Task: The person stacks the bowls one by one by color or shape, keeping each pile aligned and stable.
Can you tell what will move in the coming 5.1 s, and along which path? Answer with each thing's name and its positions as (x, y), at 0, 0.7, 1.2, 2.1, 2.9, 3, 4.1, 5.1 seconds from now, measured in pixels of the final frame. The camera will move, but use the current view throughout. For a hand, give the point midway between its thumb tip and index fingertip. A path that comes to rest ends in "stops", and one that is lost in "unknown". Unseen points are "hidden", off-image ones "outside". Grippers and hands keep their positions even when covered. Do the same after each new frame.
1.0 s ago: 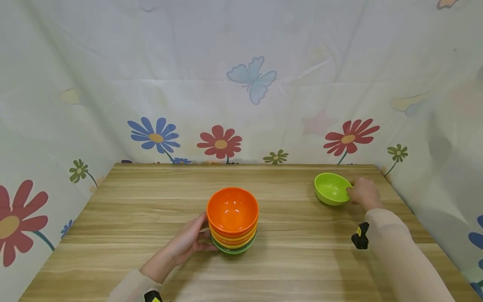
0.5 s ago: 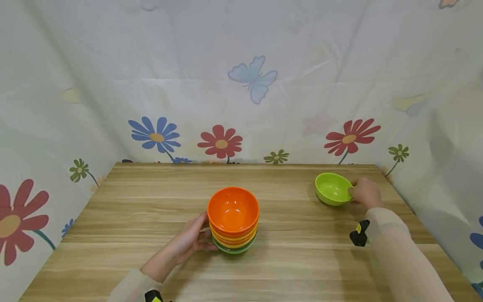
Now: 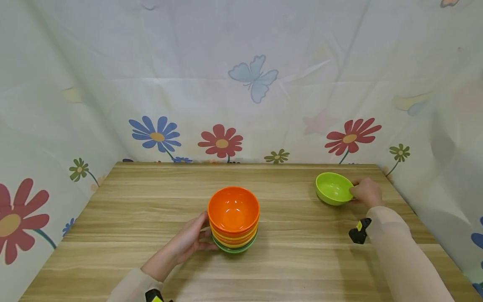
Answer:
lime green plastic bowl: (334, 189) (334, 189) (333, 187) (320, 187) (305, 186) (303, 184) (283, 178) (262, 178)
right hand: (352, 187) (352, 187) (351, 184) (336, 178) (317, 173) (316, 172) (294, 163) (274, 161)

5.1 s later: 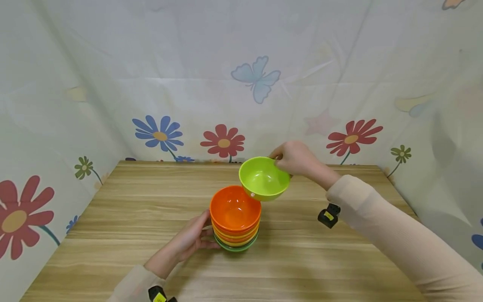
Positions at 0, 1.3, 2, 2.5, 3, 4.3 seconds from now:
lime green plastic bowl: (264, 178) (237, 200) (236, 205) stops
right hand: (276, 161) (249, 178) (246, 182) stops

